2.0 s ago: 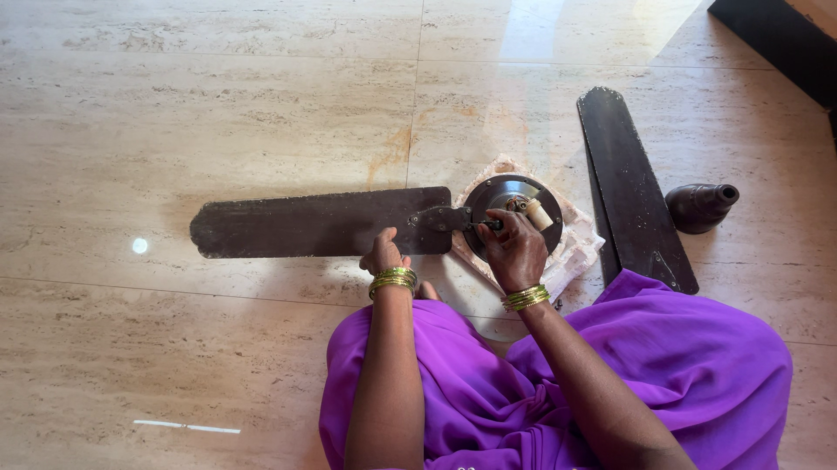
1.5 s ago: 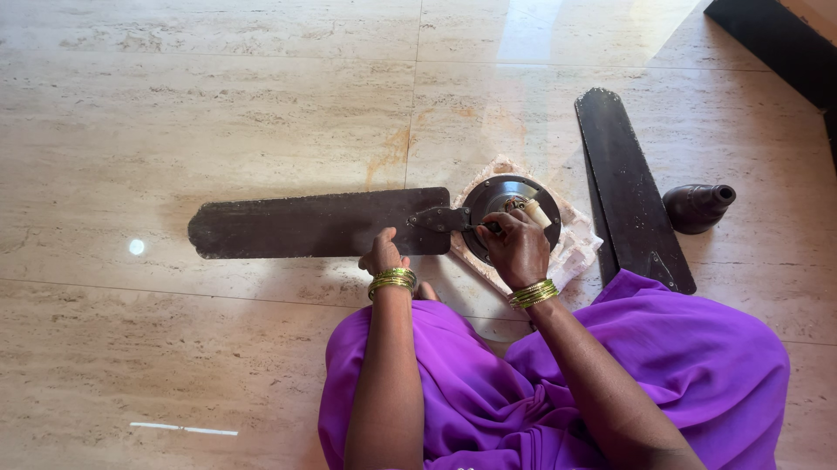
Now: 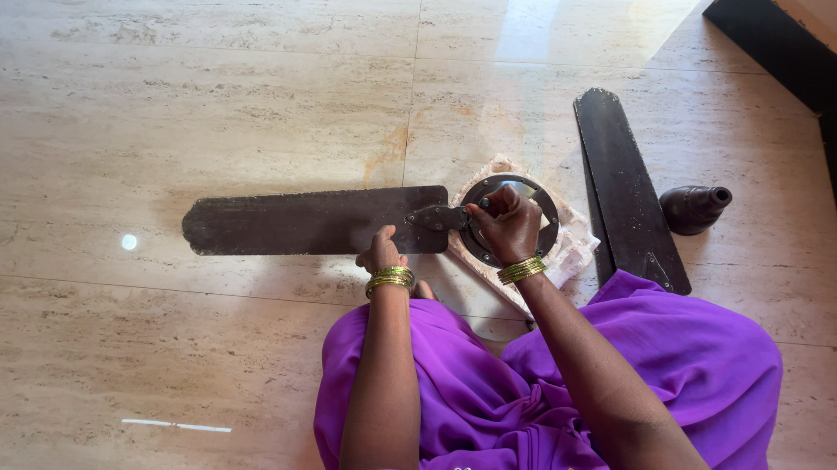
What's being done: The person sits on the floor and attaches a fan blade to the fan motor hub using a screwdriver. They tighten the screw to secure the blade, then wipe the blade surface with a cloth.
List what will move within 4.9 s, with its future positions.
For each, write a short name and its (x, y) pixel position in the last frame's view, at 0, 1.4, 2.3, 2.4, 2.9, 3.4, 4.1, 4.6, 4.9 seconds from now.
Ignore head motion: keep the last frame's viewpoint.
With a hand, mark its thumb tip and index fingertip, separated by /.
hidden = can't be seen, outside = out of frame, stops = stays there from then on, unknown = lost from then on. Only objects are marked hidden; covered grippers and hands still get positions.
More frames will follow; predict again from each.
right hand: (468, 206)/(490, 206) (470, 208)/(492, 198) (488, 215)/(490, 196) (493, 216)/(491, 193) (482, 213)/(495, 194) (488, 216)/(488, 199) (483, 213)/(490, 204) (486, 211)/(496, 201) (490, 212)/(497, 199)

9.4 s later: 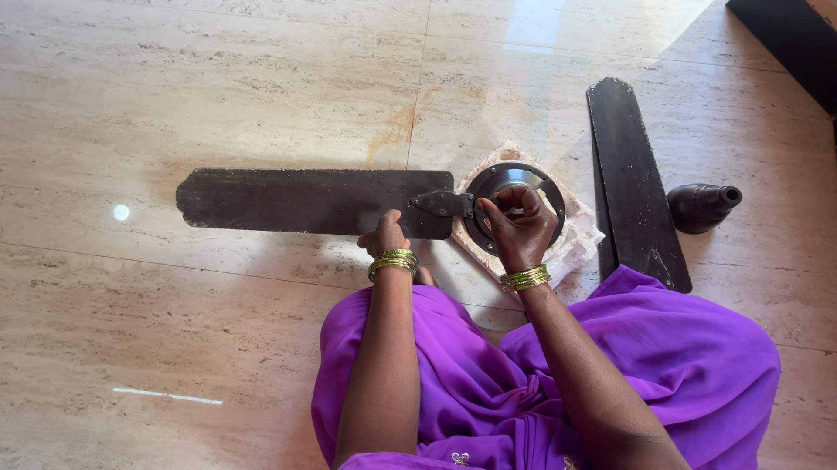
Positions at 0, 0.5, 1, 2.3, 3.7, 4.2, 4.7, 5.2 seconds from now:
right hand: (479, 201)/(496, 197) (485, 202)/(495, 187) (482, 197)/(496, 188) (478, 195)/(483, 178) (481, 199)/(492, 180) (488, 195)/(499, 178) (498, 195)/(500, 173) (486, 195)/(505, 183)

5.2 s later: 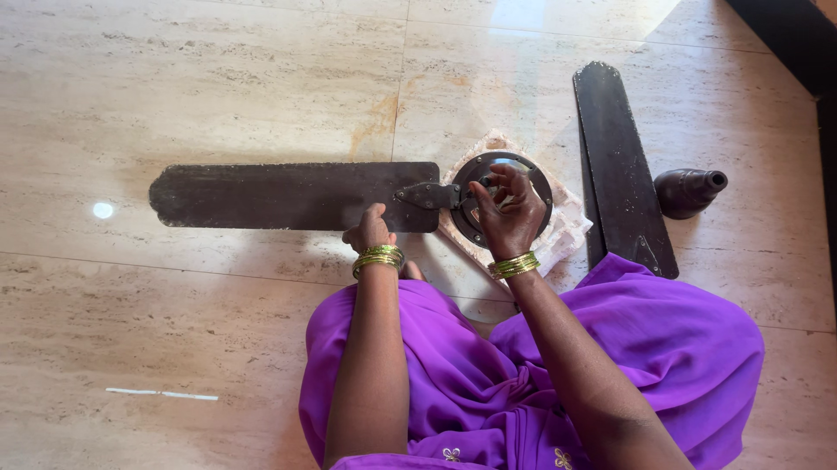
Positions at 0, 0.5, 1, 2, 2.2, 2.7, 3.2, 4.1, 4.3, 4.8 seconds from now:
right hand: (472, 185)/(491, 172) (472, 186)/(481, 170) (480, 185)/(484, 167) (487, 189)/(481, 169) (484, 192)/(479, 171) (468, 189)/(482, 175) (468, 191)/(470, 172) (477, 192)/(471, 173) (475, 194)/(470, 174) (474, 200)/(468, 181)

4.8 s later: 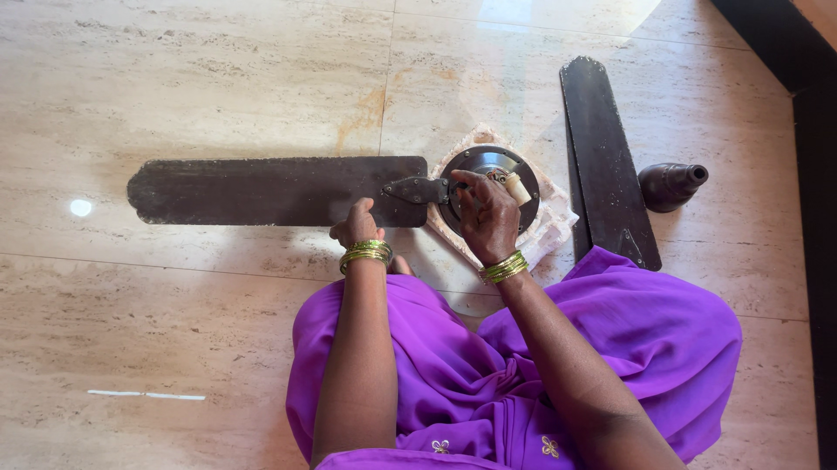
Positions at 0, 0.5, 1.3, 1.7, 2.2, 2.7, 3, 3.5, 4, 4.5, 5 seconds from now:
small dark-handled screwdriver: (456, 189) (493, 180) (450, 198) (449, 200) (448, 200) (448, 202) (452, 200) (448, 202) (452, 201) stops
right hand: (463, 194)/(457, 175) (491, 167)/(483, 159) (441, 198)/(448, 193) (445, 197)/(445, 195) (445, 197)/(443, 192) (446, 196)/(442, 195) (445, 199)/(444, 190) stops

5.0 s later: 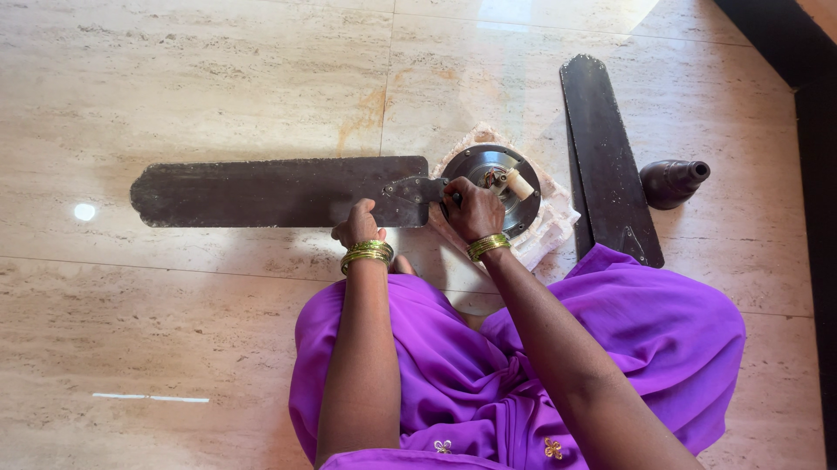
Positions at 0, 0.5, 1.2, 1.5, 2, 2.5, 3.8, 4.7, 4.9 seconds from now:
small dark-handled screwdriver: (454, 197) (462, 217) hidden hidden hidden (511, 239) (466, 170) stops
right hand: (445, 196)/(447, 191) (450, 222)/(453, 216) (544, 292)/(542, 283) (523, 292)/(528, 279) (523, 287)/(530, 276) (504, 245)/(506, 244) (460, 175)/(464, 157) (469, 171)/(476, 158) (470, 172)/(474, 158)

